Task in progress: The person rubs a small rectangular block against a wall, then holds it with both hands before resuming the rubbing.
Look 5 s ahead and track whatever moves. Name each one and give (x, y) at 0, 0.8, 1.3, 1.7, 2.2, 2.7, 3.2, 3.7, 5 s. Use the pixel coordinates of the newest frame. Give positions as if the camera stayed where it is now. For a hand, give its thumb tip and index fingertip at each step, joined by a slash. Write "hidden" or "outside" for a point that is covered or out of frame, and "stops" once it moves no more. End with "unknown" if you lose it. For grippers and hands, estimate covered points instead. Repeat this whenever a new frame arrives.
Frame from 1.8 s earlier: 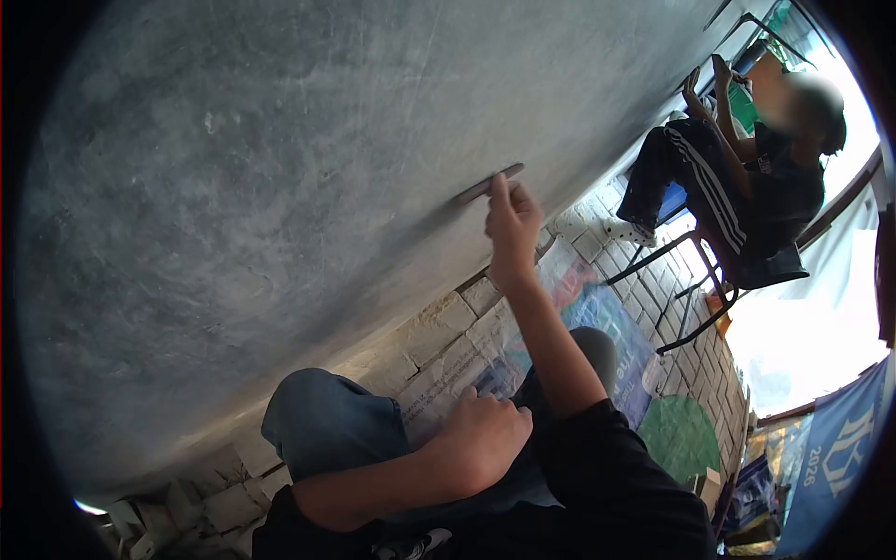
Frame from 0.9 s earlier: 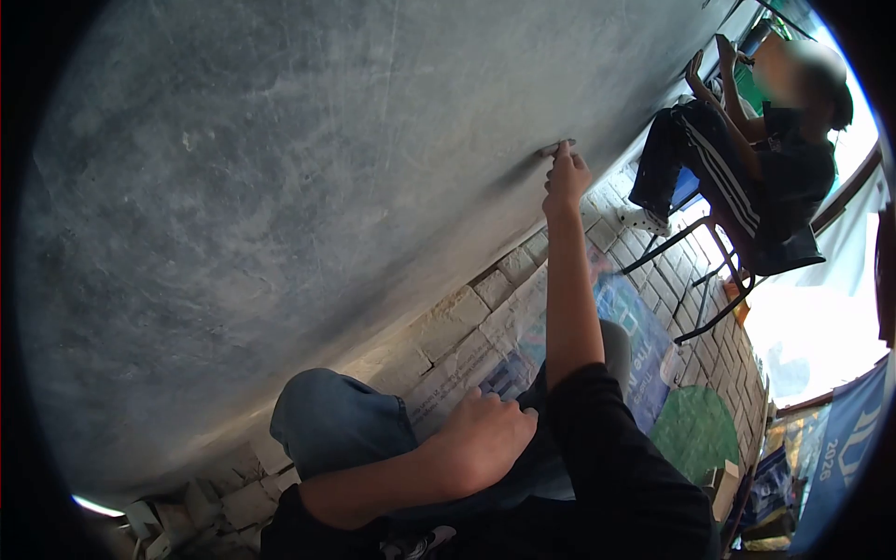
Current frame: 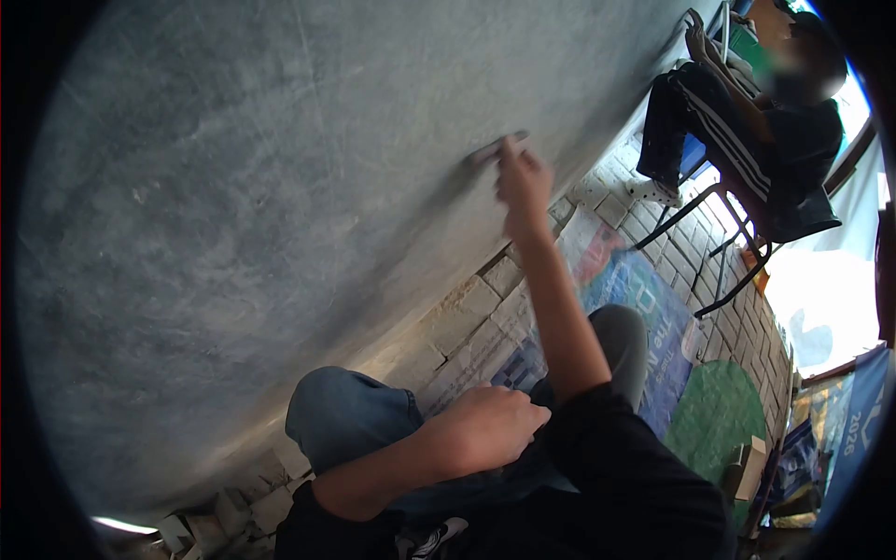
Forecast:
small brown rectangular sanding block: (498, 146) (543, 150) (636, 247) (689, 301) (654, 273) (472, 201) (473, 187) (483, 178) (539, 171)
left hand: (522, 434)/(525, 423) (515, 402)/(518, 391) (591, 268)/(588, 252) (674, 282)/(679, 279) (651, 260)/(645, 254) (474, 208)/(478, 186) (473, 196)/(490, 178) (485, 183)/(495, 179) (536, 186)/(539, 185)
right hand: (509, 135)/(502, 156) (554, 141)/(548, 153) (645, 236)/(613, 224) (693, 290)/(695, 288) (659, 300)/(653, 323) (660, 288)/(656, 313) (681, 287)/(678, 313) (646, 284)/(637, 313) (610, 266)/(608, 282)

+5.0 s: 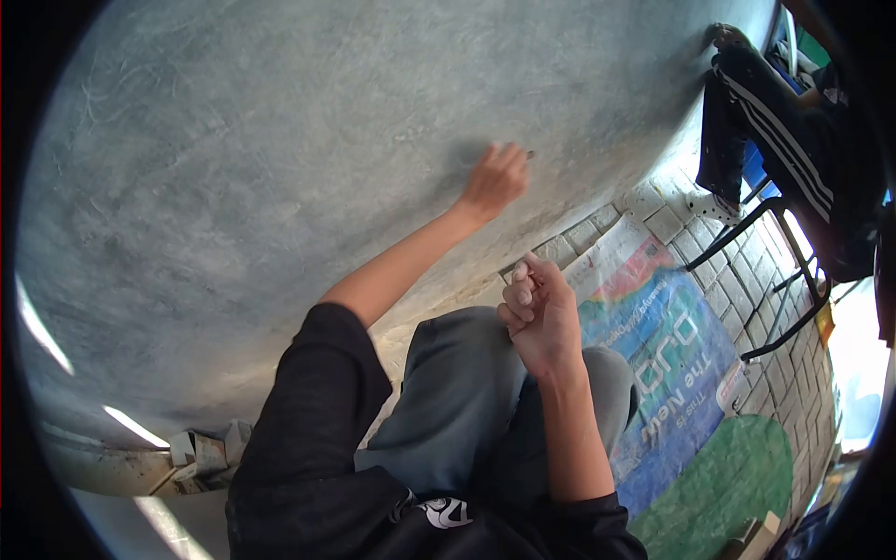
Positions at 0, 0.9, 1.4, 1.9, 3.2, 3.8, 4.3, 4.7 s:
small brown rectangular sanding block: (515, 158) (402, 173) (428, 158) (483, 143) (448, 149) (490, 143) (437, 160) (332, 219)
left hand: (512, 173)/(515, 172) (400, 184)/(411, 174) (423, 170)/(432, 163) (482, 149)/(494, 145) (442, 163)/(458, 150) (493, 149)/(503, 144) (434, 166)/(454, 155) (329, 222)/(351, 206)
right hand: (533, 256)/(523, 275) (536, 245)/(527, 265) (553, 250)/(541, 271) (562, 250)/(547, 268) (545, 243)/(533, 260) (550, 248)/(539, 267) unknown

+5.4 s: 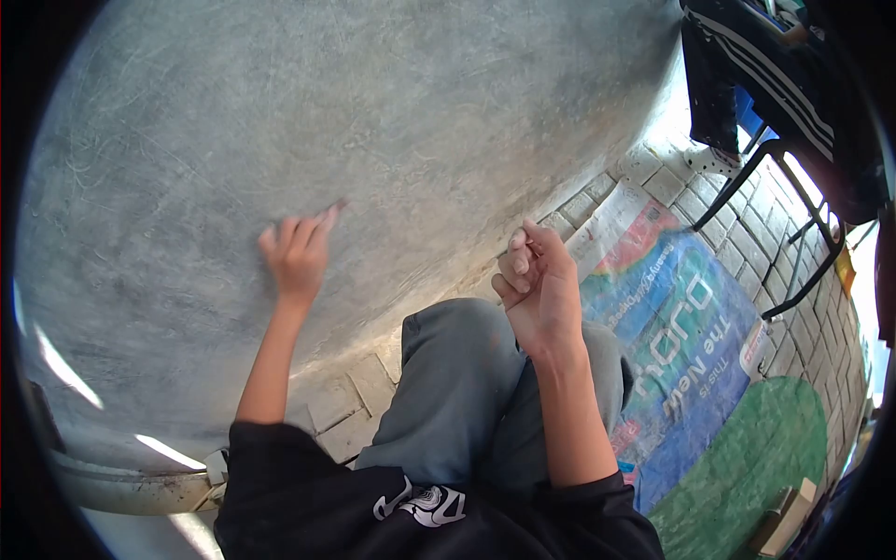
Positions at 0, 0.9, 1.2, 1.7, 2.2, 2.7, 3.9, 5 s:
small brown rectangular sanding block: (321, 218) (341, 206) (422, 145) (429, 151) (322, 242) (368, 198) (459, 135) (302, 260)
left hand: (318, 228)/(330, 213) (338, 214)/(354, 197) (419, 150)/(439, 138) (431, 158)/(445, 146) (318, 250)/(330, 236) (361, 211)/(379, 191) (459, 138)/(470, 128) (306, 265)/(309, 256)
right hand: (535, 222)/(521, 242) (517, 219)/(506, 241) (532, 222)/(519, 240) (519, 224)/(506, 243) (521, 224)/(509, 245) (555, 224)/(541, 243) (551, 220)/(536, 237) (509, 221)/(497, 239)

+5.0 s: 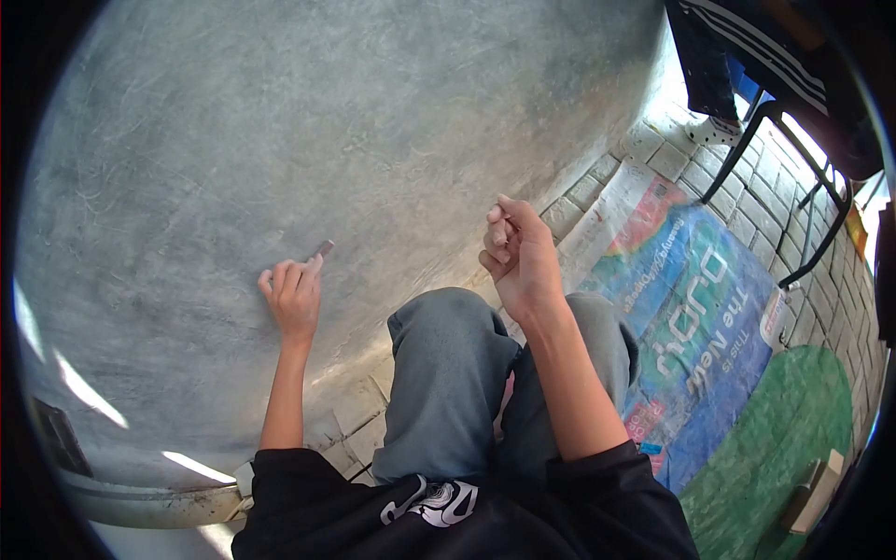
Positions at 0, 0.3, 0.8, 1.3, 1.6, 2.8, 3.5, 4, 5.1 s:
small brown rectangular sanding block: (312, 262) (385, 202) (483, 167) (492, 157) (495, 157) (492, 167) (487, 168) (491, 165) (356, 197)
left hand: (316, 266)/(318, 256) (378, 195)/(372, 180) (464, 151)/(474, 144) (485, 154)/(493, 138) (485, 156)/(498, 141) (492, 160)/(494, 150) (493, 163)/(485, 158) (497, 166)/(485, 152) (353, 213)/(362, 199)
right hand: (505, 201)/(495, 219) (490, 198)/(477, 215) (502, 192)/(491, 206) (504, 188)/(500, 192) (502, 189)/(504, 183) (501, 199)/(502, 198) (497, 199)/(493, 195) (501, 196)/(502, 193) (522, 196)/(522, 190)

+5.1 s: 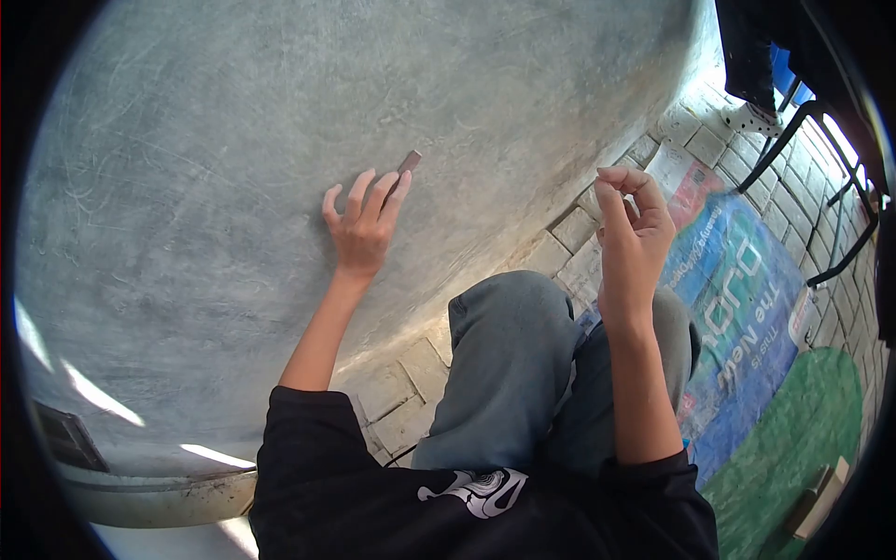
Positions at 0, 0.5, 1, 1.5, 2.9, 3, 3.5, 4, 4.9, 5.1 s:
small brown rectangular sanding block: (395, 175) (400, 175) (443, 140) (401, 183) (503, 124) (513, 105) (509, 113) (497, 99) (501, 100) (516, 95)
left hand: (391, 193)/(403, 177) (391, 197)/(409, 178) (437, 157)/(448, 143) (388, 205)/(401, 181) (500, 129)/(505, 123) (511, 111)/(516, 106) (509, 117)/(506, 123) (496, 99)/(511, 75) (474, 325)/(474, 311) (482, 390)/(479, 371)
right hand: (605, 185)/(603, 178) (601, 188)/(595, 182) (586, 193)/(579, 185) (590, 194)/(584, 186) (590, 200)/(586, 192) (595, 200)/(588, 193) (585, 204)/(579, 197) (538, 169)/(540, 161) (509, 105)/(515, 103) (515, 107)/(525, 106)

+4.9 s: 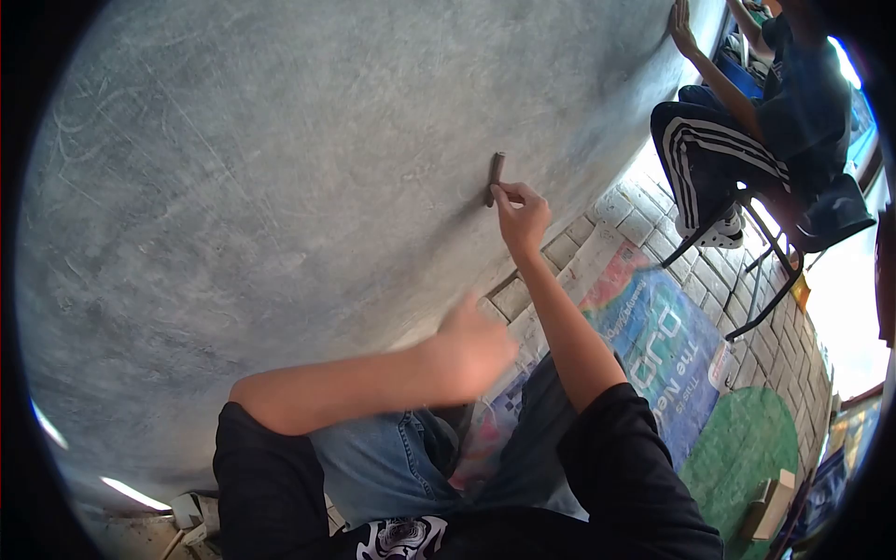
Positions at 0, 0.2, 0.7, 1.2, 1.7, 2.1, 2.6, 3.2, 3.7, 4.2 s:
small brown rectangular sanding block: (494, 179) (504, 176) (487, 186) (488, 187) (499, 182) (486, 182) (480, 179) (487, 181) (474, 188) (436, 215)
left hand: (475, 379)/(473, 366) (483, 436)/(479, 420) (483, 424)/(477, 408) (485, 427)/(483, 412) (484, 425)/(481, 409) (490, 422)/(487, 407) (488, 418)/(484, 406) (484, 416)/(485, 405) stops
right hand: (501, 185)/(505, 183) (503, 187)/(508, 187) (487, 191)/(490, 194) (491, 189)/(492, 192) (497, 186)/(500, 189) (491, 187)/(495, 189) (487, 184)/(491, 181) (489, 190)/(491, 193) (474, 202)/(479, 203) (443, 225)/(449, 227)

